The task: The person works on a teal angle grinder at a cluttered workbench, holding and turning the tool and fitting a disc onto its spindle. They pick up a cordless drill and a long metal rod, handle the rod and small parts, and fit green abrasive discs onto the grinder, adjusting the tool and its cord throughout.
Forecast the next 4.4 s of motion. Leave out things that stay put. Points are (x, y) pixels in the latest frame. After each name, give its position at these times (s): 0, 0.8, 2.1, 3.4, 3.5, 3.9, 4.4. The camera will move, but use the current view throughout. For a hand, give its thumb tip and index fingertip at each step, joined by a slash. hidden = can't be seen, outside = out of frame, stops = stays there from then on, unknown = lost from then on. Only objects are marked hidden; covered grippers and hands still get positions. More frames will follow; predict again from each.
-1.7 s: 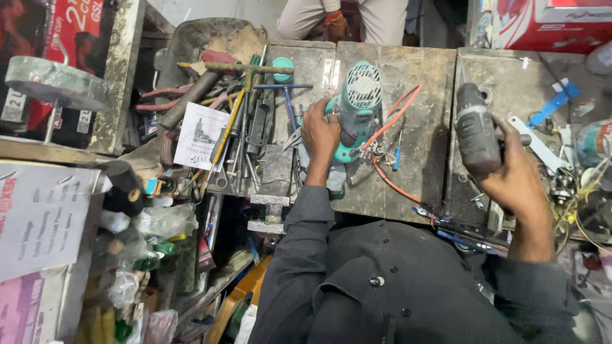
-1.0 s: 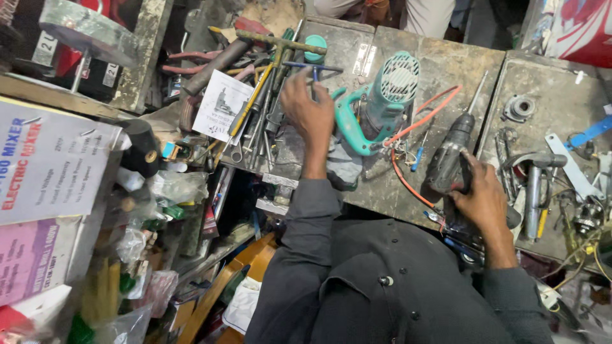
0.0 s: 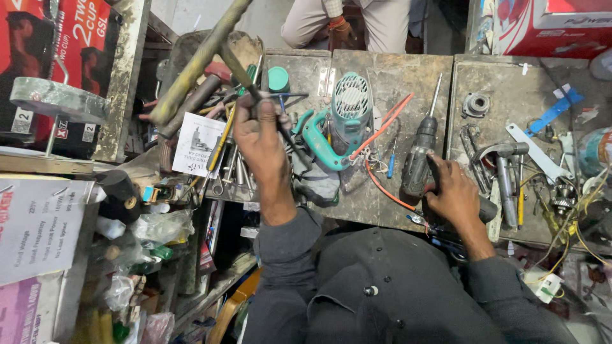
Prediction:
long T-handle socket wrench: (229, 65) (360, 78) (368, 79) (383, 77) (372, 71) (382, 87) (375, 79)
left hand: (266, 103)/(265, 101) (367, 103)/(366, 97) (372, 100)/(380, 92) (378, 95)/(377, 89) (366, 93)/(379, 73) (386, 119)/(376, 101) (370, 89)/(385, 105)

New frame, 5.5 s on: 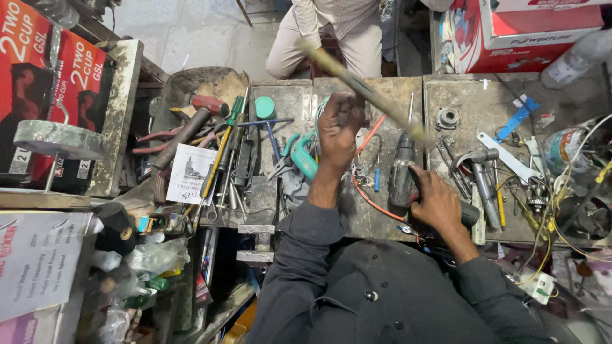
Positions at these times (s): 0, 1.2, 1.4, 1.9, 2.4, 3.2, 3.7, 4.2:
long T-handle socket wrench: (360, 92) (360, 90) (359, 92) (367, 87) (384, 83) (370, 90) (371, 92) (367, 103)
left hand: (359, 109)/(359, 100) (379, 132)/(358, 92) (374, 130)/(359, 105) (353, 116)/(357, 109) (374, 117)/(355, 111) (371, 121)/(357, 109) (369, 124)/(354, 111) (365, 129)/(356, 109)
right hand: (418, 204)/(416, 166) (398, 129)/(410, 78) (358, 112)/(357, 58) (353, 96)/(352, 74) (372, 93)/(380, 47) (365, 104)/(376, 93) (360, 117)/(365, 94) (363, 127)/(352, 97)

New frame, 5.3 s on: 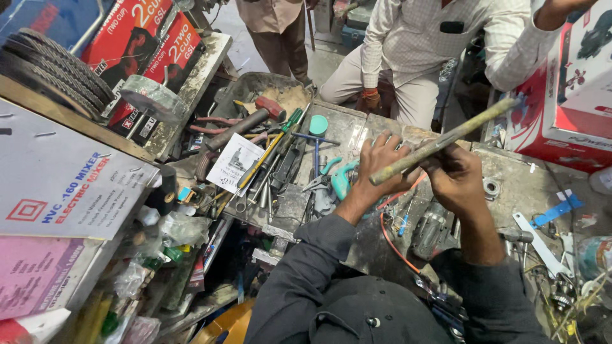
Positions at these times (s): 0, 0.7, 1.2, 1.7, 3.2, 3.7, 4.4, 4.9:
left hand: (414, 172)/(403, 155) (422, 168)/(412, 144) (412, 175)/(408, 158) (421, 168)/(417, 149) (416, 174)/(411, 153) (420, 174)/(407, 154) (426, 175)/(413, 144) (416, 173)/(407, 147)
right hand: (423, 160)/(422, 149) (436, 153)/(425, 123) (415, 142)/(438, 115) (431, 156)/(436, 141) (414, 161)/(421, 142) (421, 159)/(424, 143) (425, 158)/(424, 130) (422, 97)/(409, 98)

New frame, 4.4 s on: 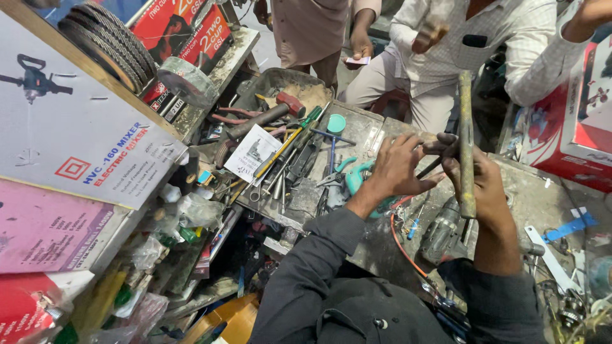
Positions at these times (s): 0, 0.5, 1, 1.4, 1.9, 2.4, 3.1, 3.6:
purple banknote: (359, 60) (359, 60) (392, 73) (419, 77) (468, 124) (426, 203) (404, 217) (401, 216)
left hand: (440, 182)/(430, 151) (430, 179)/(423, 153) (427, 178)/(422, 155) (429, 177)/(424, 154) (427, 184)/(424, 148) (407, 214)/(406, 203) (390, 225)/(391, 230) (375, 217)/(377, 219)
right hand: (443, 163)/(444, 136) (441, 106)/(428, 106) (405, 78)/(397, 88) (422, 77)/(418, 84) (472, 134)/(466, 135) (434, 214)/(432, 209) (411, 221)/(409, 205) (406, 224)/(406, 221)

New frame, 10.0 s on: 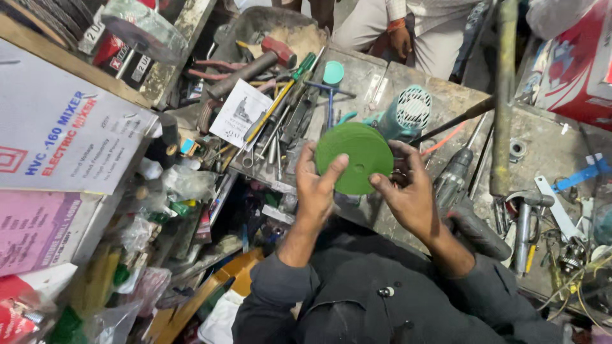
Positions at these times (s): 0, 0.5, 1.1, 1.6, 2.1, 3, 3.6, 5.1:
stack of green abrasive discs: (354, 159) (361, 193) (369, 197) (369, 200) (369, 199) (375, 199) (371, 196) (366, 191)
left hand: (345, 154)/(331, 145) (339, 194)/(350, 181) (345, 203)/(349, 181) (349, 204)/(353, 183) (351, 202)/(355, 184) (356, 201)/(356, 180) (357, 206)/(353, 182) (348, 196)/(352, 178)
right hand: (377, 176)/(387, 152) (384, 181)/(386, 170) (445, 170)/(447, 161) (401, 196)/(411, 191) (405, 193)/(408, 192) (407, 194)/(415, 191) (430, 189)/(425, 180) (422, 186)/(430, 173)

